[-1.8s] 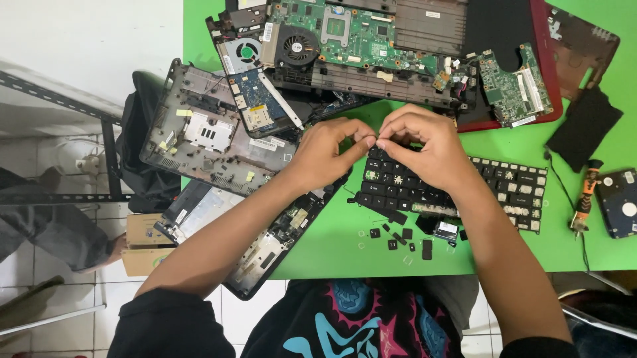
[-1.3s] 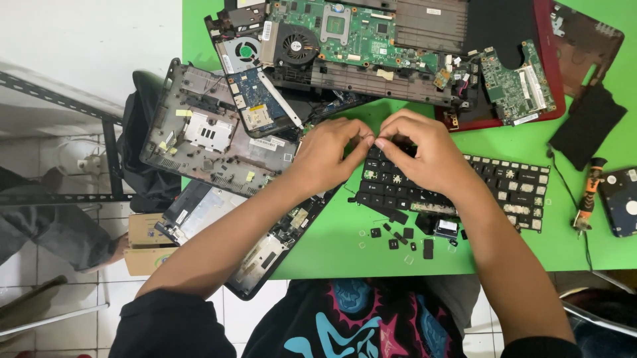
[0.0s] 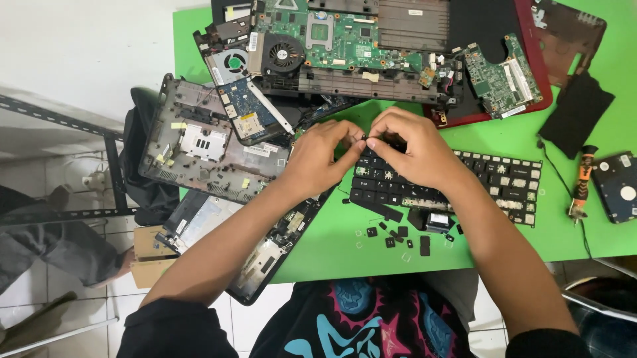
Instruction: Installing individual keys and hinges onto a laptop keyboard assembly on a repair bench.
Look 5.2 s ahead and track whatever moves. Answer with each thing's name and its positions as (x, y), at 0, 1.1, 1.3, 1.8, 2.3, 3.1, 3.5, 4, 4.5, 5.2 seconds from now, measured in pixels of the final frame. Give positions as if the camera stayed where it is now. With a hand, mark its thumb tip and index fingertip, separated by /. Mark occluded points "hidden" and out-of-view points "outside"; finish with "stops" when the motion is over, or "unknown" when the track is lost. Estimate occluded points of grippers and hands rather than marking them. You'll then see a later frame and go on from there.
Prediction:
tiny key hinge piece: hidden hidden hidden hidden (372, 146) (378, 145) (379, 144) (374, 140) (373, 139) (446, 135)
left hand: (364, 146)/(359, 144) (399, 226)/(388, 228) (408, 242)/(406, 234) (413, 240)/(403, 241) (368, 149)/(373, 149) (373, 148)/(365, 131) (374, 150)/(364, 133) (368, 144)/(360, 125) (369, 144)/(365, 125) (383, 181)/(392, 158)
right hand: (373, 139)/(375, 143) (399, 116)/(393, 113) (397, 118)/(389, 116) (393, 120)/(386, 119) (396, 118)/(387, 125) (379, 143)/(378, 137) (380, 143)/(383, 139) (379, 149)/(375, 141) (377, 145)/(373, 136) (452, 138)/(450, 132)

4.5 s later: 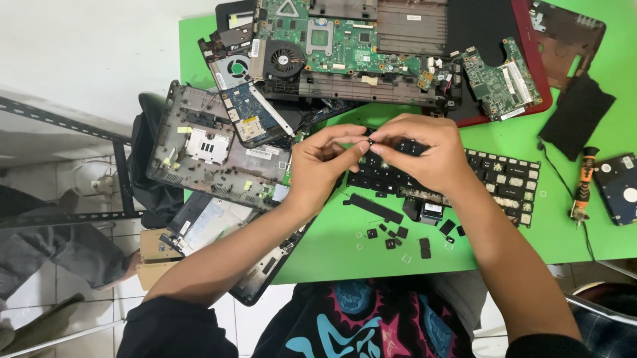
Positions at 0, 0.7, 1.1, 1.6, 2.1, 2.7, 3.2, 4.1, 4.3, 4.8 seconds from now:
tiny key hinge piece: (370, 141) (444, 137) (459, 141) (435, 136) (436, 135) (438, 139) hidden hidden hidden hidden
left hand: (367, 146)/(363, 128) (382, 183)/(390, 160) (370, 178)/(374, 155) (411, 159)/(419, 134) (414, 159)/(426, 137) (414, 160)/(429, 138) (416, 163)/(427, 139) (418, 163)/(432, 142) stops
right hand: (374, 148)/(371, 138) (450, 140)/(447, 134) (466, 148)/(460, 137) (441, 141)/(438, 133) (442, 139)/(436, 132) (443, 146)/(437, 141) (435, 148)/(438, 148) (396, 247)/(396, 238) (399, 243)/(399, 238) (393, 243)/(393, 238)

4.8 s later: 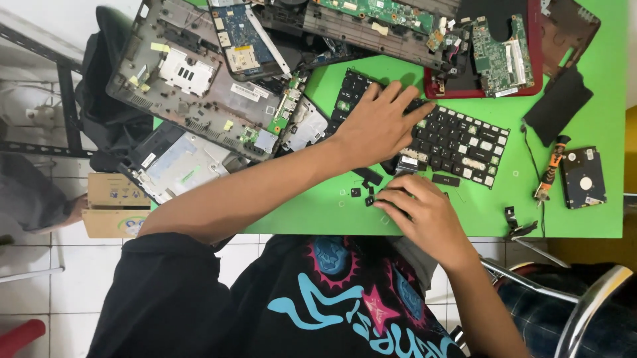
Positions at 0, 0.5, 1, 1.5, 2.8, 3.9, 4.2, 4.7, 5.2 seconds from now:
small black keycap: hidden (426, 205) (456, 109) (445, 104) (443, 105) (443, 105) (442, 106) (445, 109) (444, 112)
right hand: (377, 203)/(378, 198) (418, 193)/(420, 188) (459, 114)/(461, 103) (446, 107)/(446, 103) (440, 113)/(444, 112) (448, 109)/(446, 106) (442, 115)/(444, 112) (444, 115)/(447, 114) (443, 122)/(447, 121)

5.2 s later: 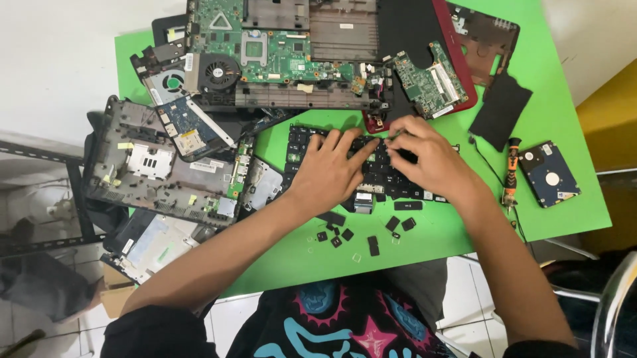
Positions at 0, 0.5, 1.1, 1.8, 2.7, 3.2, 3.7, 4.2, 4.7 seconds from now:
small black keycap: (387, 145) (388, 144) (387, 145) (391, 144) (393, 141) (410, 137) (403, 139) (413, 135) (391, 150)
left hand: (359, 166)/(375, 145) (360, 166)/(381, 144) (360, 158)/(374, 143) (387, 145)/(388, 142) (388, 142)/(390, 144) (386, 143)/(390, 146) (387, 138)/(391, 142) (388, 145)/(388, 149) (386, 145)/(388, 149)
right hand: (389, 154)/(392, 152) (385, 149)/(393, 147) (392, 148)/(393, 144) (395, 145)/(401, 128) (399, 141)/(396, 133) (411, 136)/(412, 139) (404, 142)/(406, 137) (419, 131)/(413, 127) (395, 148)/(394, 146)

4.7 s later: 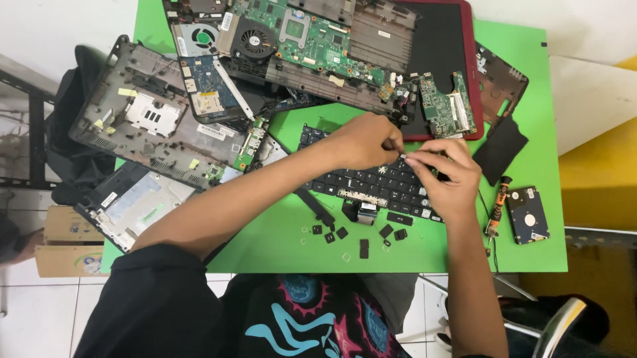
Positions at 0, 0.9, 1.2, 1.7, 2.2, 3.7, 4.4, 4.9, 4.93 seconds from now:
black laptop keyboard: (373, 173) (373, 173) (373, 173) (373, 173) (373, 173) (336, 144) stops
small black keycap: (403, 156) (403, 156) (404, 157) (404, 155) (401, 156) (363, 122) (366, 127) stops
left hand: (399, 151)/(397, 155) (394, 153)/(397, 153) (398, 157)/(400, 157) (400, 155)/(399, 155) (398, 155)/(397, 157) (363, 127)/(361, 117) (364, 125)/(362, 122) stops
right hand: (409, 155)/(410, 153) (412, 155)/(411, 156) (408, 156)/(411, 154) (408, 156)/(409, 152) (406, 157)/(406, 156) (367, 121)/(368, 120) (370, 129)/(371, 128) stops

